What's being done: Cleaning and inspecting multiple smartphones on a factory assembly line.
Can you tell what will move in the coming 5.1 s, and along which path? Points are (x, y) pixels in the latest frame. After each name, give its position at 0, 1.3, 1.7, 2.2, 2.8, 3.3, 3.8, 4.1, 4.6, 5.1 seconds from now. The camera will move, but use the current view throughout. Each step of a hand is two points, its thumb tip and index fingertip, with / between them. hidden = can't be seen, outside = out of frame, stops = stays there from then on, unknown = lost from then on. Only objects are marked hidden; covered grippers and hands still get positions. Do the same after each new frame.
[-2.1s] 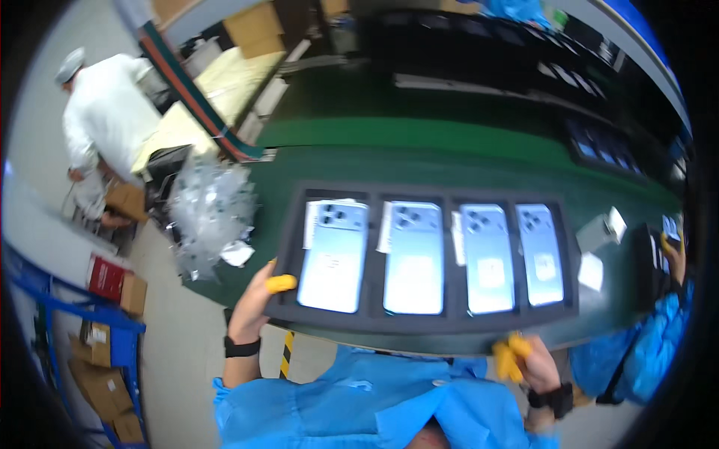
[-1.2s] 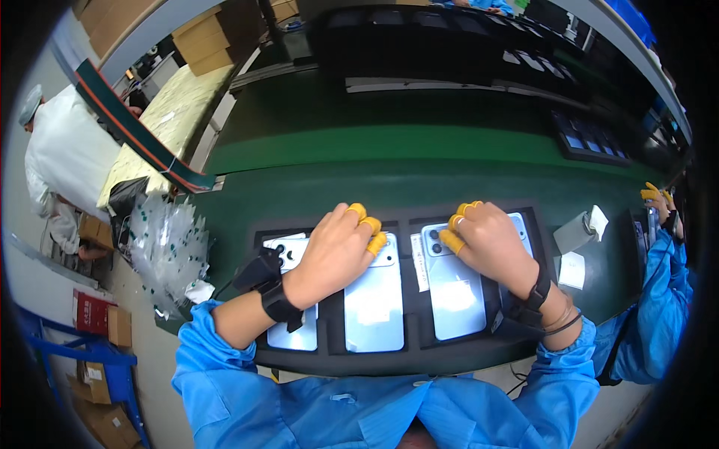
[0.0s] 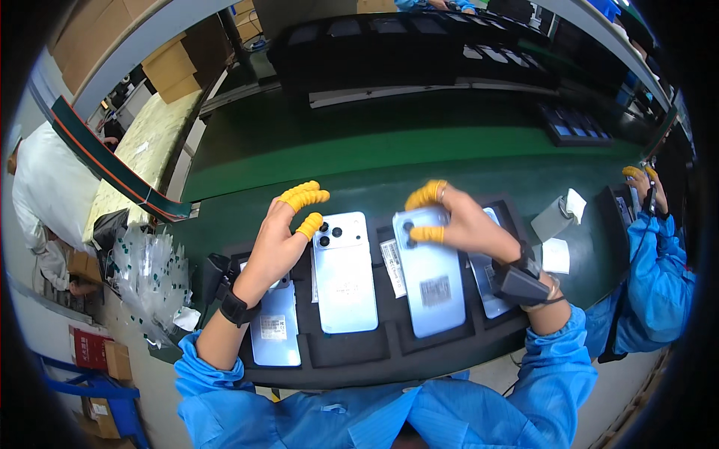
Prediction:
light blue smartphone: (273, 317) (269, 304) (266, 279) stops
light blue smartphone: (491, 267) (499, 263) (491, 241) stops
clear plastic protective films: hidden hidden hidden hidden hidden hidden hidden (439, 254) (539, 143) hidden
left hand: (318, 220)/(322, 195) (258, 250)/(260, 241) (335, 315)/(331, 295) (333, 318)/(334, 310) (362, 350)/(349, 332) (418, 322)/(419, 307) (412, 317)/(415, 311) (422, 316)/(417, 299) (450, 315)/(444, 298) (484, 290)/(486, 280)
right hand: (417, 233)/(415, 203) (482, 222)/(482, 202) (404, 273)/(393, 248) (373, 335)/(370, 298) (404, 219)/(399, 211) (458, 294)/(454, 280) (450, 316)/(449, 284) (450, 296)/(450, 278) (546, 213)/(552, 199) (501, 291)/(501, 264)

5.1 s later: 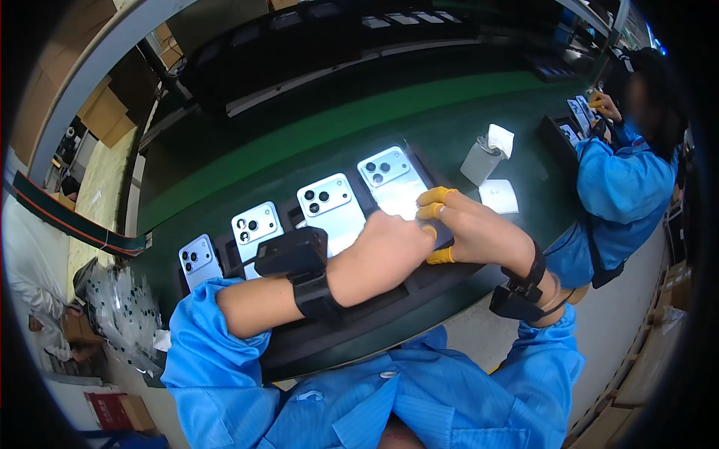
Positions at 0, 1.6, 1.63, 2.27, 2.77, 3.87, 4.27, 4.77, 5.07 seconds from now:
clear plastic protective films: hidden (200, 280) (200, 279) (127, 249) hidden hidden hidden hidden hidden
white cleaning wipe: (500, 139) (500, 139) (500, 139) (500, 139) (500, 139) (509, 144) (504, 139) (436, 148) (391, 164)
left hand: (414, 247)/(413, 237) (218, 327)/(210, 315) (217, 324)/(208, 311) (184, 325)/(149, 308) (122, 363)/(110, 361) unknown
right hand: (436, 244)/(428, 218) (251, 324)/(233, 295) (249, 324)/(231, 295) (189, 261)/(167, 258) (274, 289)/(234, 278) (507, 159)/(503, 134) (515, 148)/(510, 133) (459, 137)/(440, 126) (406, 168)/(395, 156)

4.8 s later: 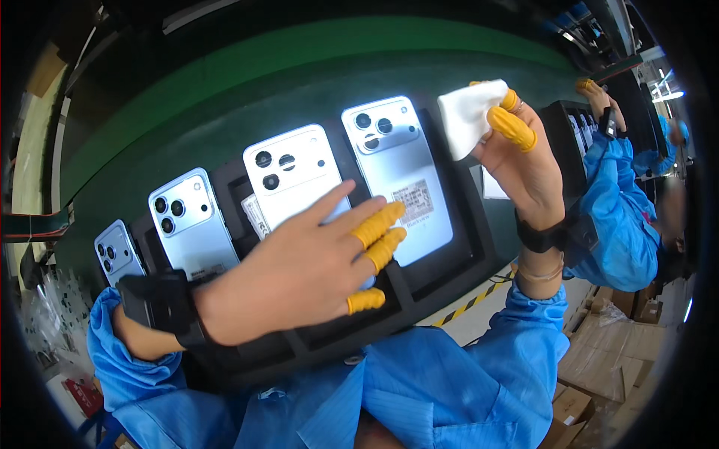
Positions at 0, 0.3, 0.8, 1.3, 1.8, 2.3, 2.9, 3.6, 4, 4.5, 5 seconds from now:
white cleaning wipe: (469, 114) (383, 112) (404, 170) (402, 167) (421, 122) (390, 129) (419, 107) (417, 164) (358, 119) (399, 164) (393, 109)
left hand: (368, 294)/(388, 238) (378, 297)/(387, 253) (379, 301)/(389, 256) (376, 302)/(387, 257) (378, 292)/(390, 254) (382, 285)/(396, 251) unknown
right hand: (512, 115)/(482, 85) (410, 126)/(400, 106) (425, 174)/(422, 164) (426, 168)/(417, 160) (435, 135)/(424, 119) (423, 141)/(417, 128) (436, 116)/(432, 107) (440, 174)/(431, 161) (399, 144)/(394, 127) (430, 175)/(438, 175) (418, 120)/(399, 98)

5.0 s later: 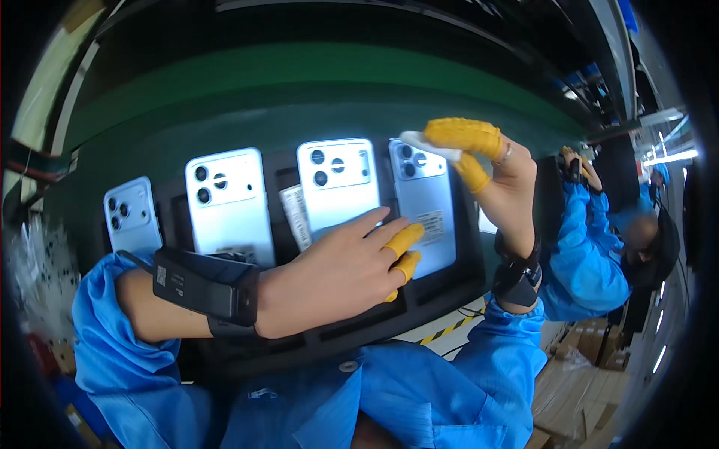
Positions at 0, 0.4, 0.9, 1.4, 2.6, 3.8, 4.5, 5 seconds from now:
white cleaning wipe: (430, 145) (317, 166) (363, 159) (343, 184) (310, 154) (319, 162) (359, 151) (367, 129)
left hand: (385, 287)/(404, 258) (334, 318)/(345, 284) (322, 316)/(338, 285) (322, 317)/(329, 289) (327, 306)/(351, 279) (330, 316)/(350, 290) stops
right hand: (446, 158)/(437, 138) (336, 197)/(338, 192) (366, 184)/(366, 180) (360, 200)/(363, 204) (335, 205)/(335, 206) (362, 187)/(356, 180) (386, 173)/(379, 169) (392, 154)/(379, 137)

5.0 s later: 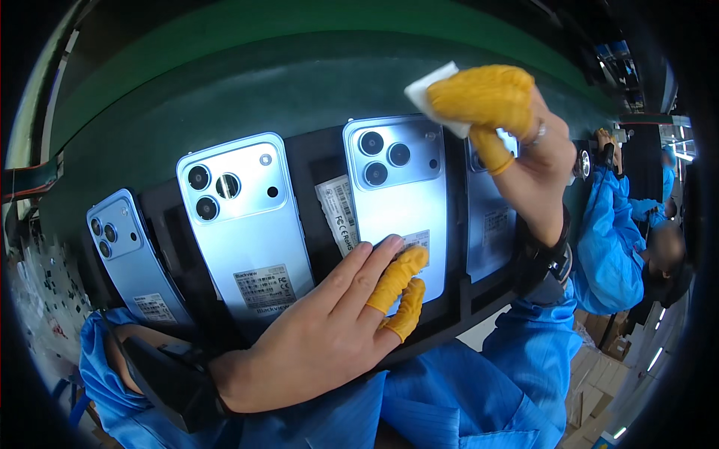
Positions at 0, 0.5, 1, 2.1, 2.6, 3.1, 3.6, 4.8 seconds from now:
white cleaning wipe: (436, 99) (393, 138) (423, 165) (407, 126) (401, 189) (353, 130) (370, 182) (436, 130)
left hand: (372, 323)/(398, 296) (383, 323)/(395, 301) (385, 327)/(389, 301) (379, 326)/(404, 292) (368, 325)/(397, 292) (371, 320)/(402, 282) (364, 318)/(397, 282) (378, 324)/(402, 293)
right hand: (465, 134)/(456, 113) (428, 167)/(412, 142) (452, 200)/(440, 188) (456, 168)/(438, 145) (412, 205)/(418, 200) (376, 182)/(374, 177) (394, 237)/(398, 226) (447, 157)/(444, 154)

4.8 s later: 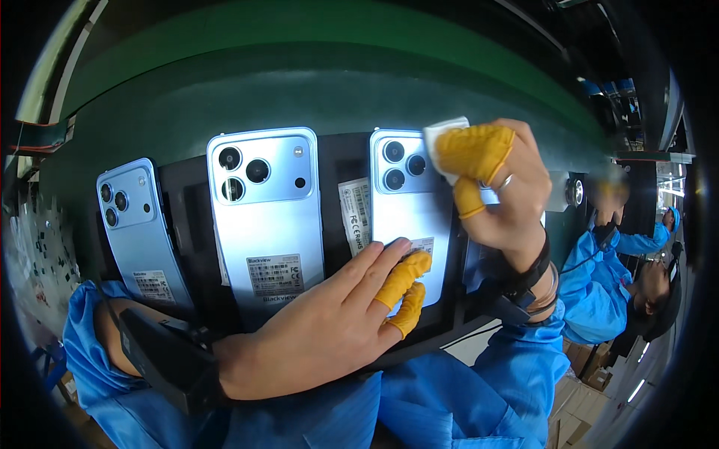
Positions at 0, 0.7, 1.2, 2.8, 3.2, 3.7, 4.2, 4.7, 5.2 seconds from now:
white cleaning wipe: (447, 146) (410, 145) (452, 130) (492, 142) (338, 103) (326, 174) (371, 176) (605, 197) (594, 200)
left hand: (373, 325)/(399, 297) (375, 324)/(400, 298) (373, 325)/(394, 300) (371, 315)/(400, 291) (305, 325)/(310, 288) (344, 323)/(348, 284) (334, 329)/(332, 290) (306, 325)/(305, 296) (322, 311)/(328, 291)
right hand: (454, 172)/(453, 168) (432, 184)/(439, 180) (461, 152)/(465, 141) (521, 128)/(503, 96) (365, 81)/(349, 41) (360, 192)/(348, 184) (412, 215)/(402, 189) (611, 212)/(621, 199) (602, 208)/(607, 196)

